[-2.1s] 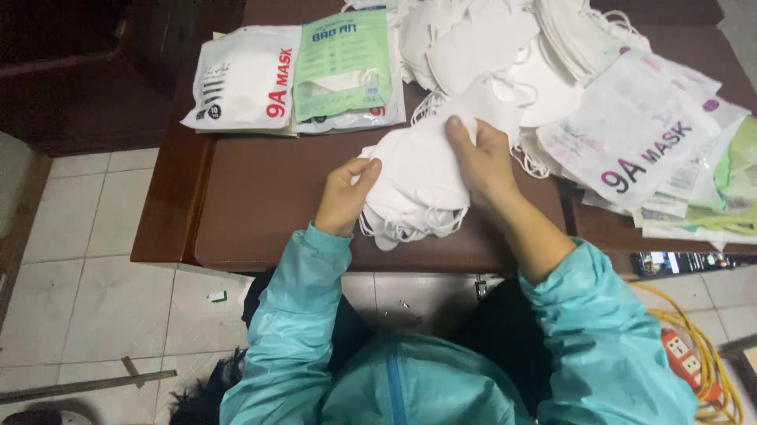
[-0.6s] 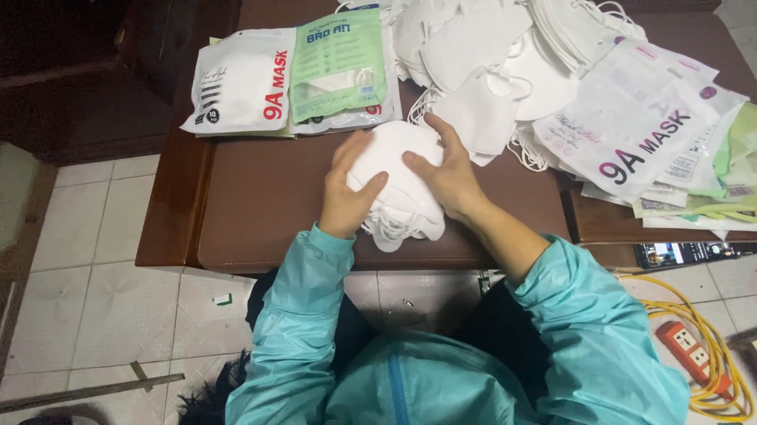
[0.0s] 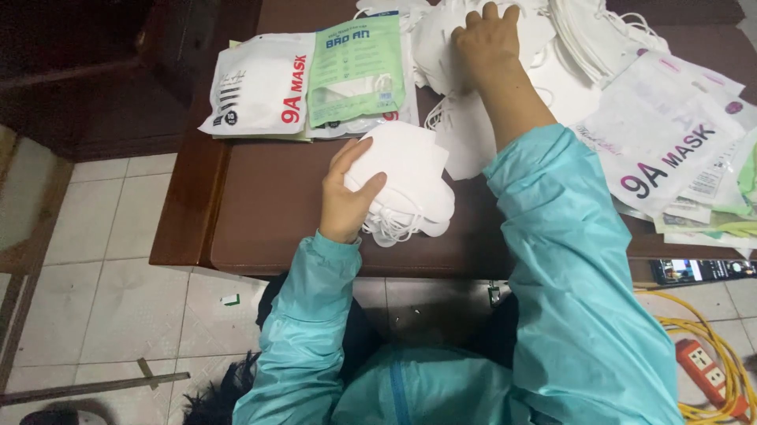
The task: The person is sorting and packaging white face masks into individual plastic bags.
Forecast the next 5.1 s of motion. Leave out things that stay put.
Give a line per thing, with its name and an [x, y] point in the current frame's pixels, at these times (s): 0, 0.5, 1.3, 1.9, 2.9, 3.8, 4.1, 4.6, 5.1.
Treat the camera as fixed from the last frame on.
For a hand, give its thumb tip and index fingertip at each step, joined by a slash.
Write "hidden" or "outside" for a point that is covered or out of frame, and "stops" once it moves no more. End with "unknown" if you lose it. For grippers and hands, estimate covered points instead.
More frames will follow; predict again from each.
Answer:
stack of white face masks: [401, 181] [397, 178] [410, 193] [417, 198] [427, 169] [437, 187] [428, 180] [423, 175] [429, 192]
white face mask: [497, 41] [498, 30] [434, 181] [430, 177] hidden hidden hidden hidden hidden
left hand: [381, 182]/[370, 145] [379, 179]/[365, 144] [374, 155]/[385, 151] [390, 164]/[390, 158] [380, 174]/[392, 153] [396, 197]/[410, 161] [416, 194]/[409, 172] [411, 188]/[404, 166] [418, 187]/[410, 162]
right hand: [471, 60]/[470, 39] outside [468, 142]/[468, 144] [467, 145]/[466, 142] [434, 201]/[448, 166] [438, 205]/[444, 174] [448, 177]/[459, 146] [458, 179]/[470, 152] [488, 152]/[489, 149]

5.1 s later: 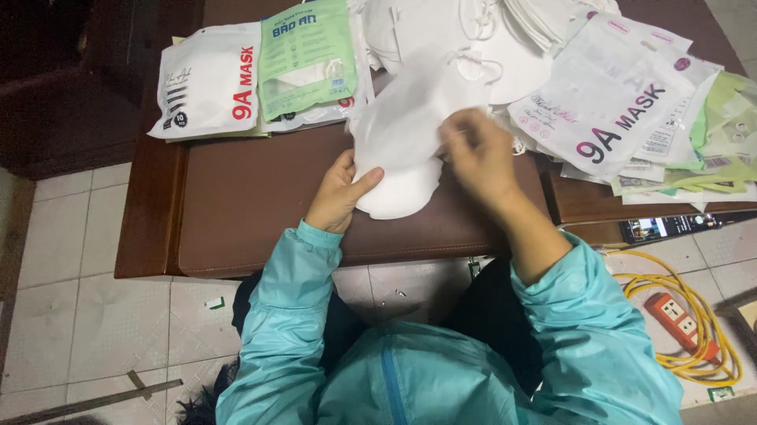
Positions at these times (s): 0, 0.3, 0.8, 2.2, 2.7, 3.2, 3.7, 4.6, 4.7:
stack of white face masks: [396, 175] [396, 181] [382, 147] [381, 141] [380, 150] [386, 159] [383, 145] [385, 146] [393, 143]
left hand: [384, 171]/[374, 147] [373, 168]/[369, 155] [368, 164]/[353, 144] [352, 159]/[349, 143] [360, 160]/[357, 148] [361, 162]/[356, 153] [356, 156]/[355, 148] [363, 164]/[358, 146] [366, 168]/[360, 145]
right hand: [447, 128]/[448, 124] [469, 120]/[470, 114] [429, 153]/[433, 149] [508, 98]/[518, 70] [461, 140]/[460, 125] [432, 167]/[432, 156] [517, 93]/[518, 87] [458, 136]/[462, 126] [441, 137]/[449, 131]

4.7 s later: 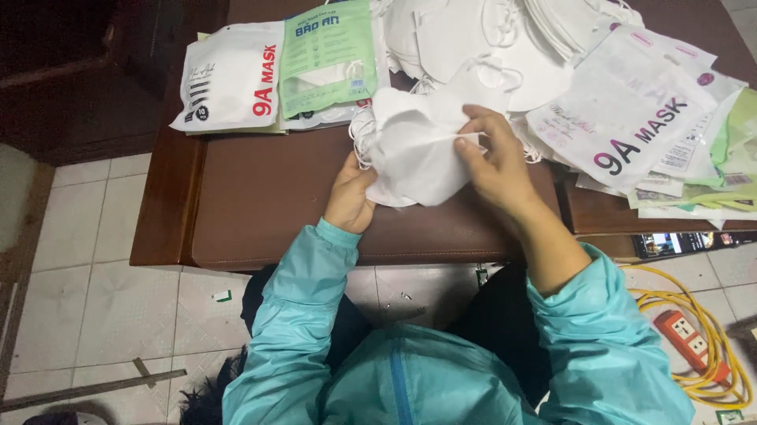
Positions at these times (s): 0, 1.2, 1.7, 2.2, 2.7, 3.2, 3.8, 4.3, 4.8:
stack of white face masks: [408, 144] [394, 150] [393, 153] [418, 140] [408, 147] [417, 145] [402, 129] [402, 163] [403, 165]
left hand: [379, 168]/[375, 145] [374, 163]/[370, 148] [373, 164]/[366, 145] [375, 159]/[370, 150] [394, 165]/[363, 145] [411, 177]/[382, 138] [391, 170]/[348, 132] [422, 192]/[356, 135] [414, 190]/[382, 146]
right hand: [458, 140]/[466, 135] [436, 148]/[444, 131] [426, 159]/[433, 145] [466, 129]/[471, 121] [552, 101]/[538, 100] [462, 126]/[457, 130] [431, 155]/[444, 121] [412, 196]/[420, 146] [416, 193]/[430, 124]

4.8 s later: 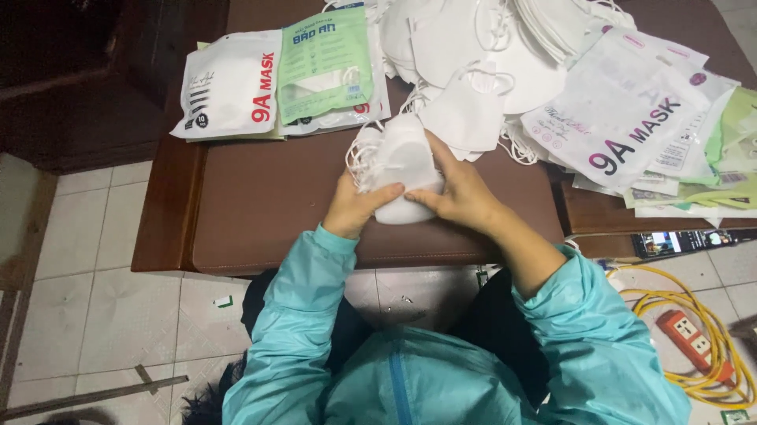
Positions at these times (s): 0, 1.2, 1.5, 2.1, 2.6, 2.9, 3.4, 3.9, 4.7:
stack of white face masks: [399, 168] [339, 143] [345, 142] [369, 157] [364, 148] [366, 147] [347, 136] stops
white face mask: [455, 41] [452, 24] [457, 14] [402, 57] [376, 152] [374, 149] hidden hidden hidden
white face mask: hidden hidden hidden hidden [453, 33] [453, 33] [452, 12] outside hidden
left hand: [410, 192]/[378, 149] [329, 156]/[321, 134] [334, 155]/[330, 137] [354, 158]/[341, 138] [340, 146]/[330, 134] [374, 158]/[338, 139] [345, 157]/[318, 135] [345, 156]/[322, 135] [344, 146]/[323, 134]
right hand: [411, 195]/[424, 127] [435, 64]/[436, 44] [436, 52]/[437, 45] [456, 76]/[453, 57] [423, 159]/[422, 154] [417, 154]/[421, 146] [434, 50]/[436, 41] outside [413, 88]/[420, 76]

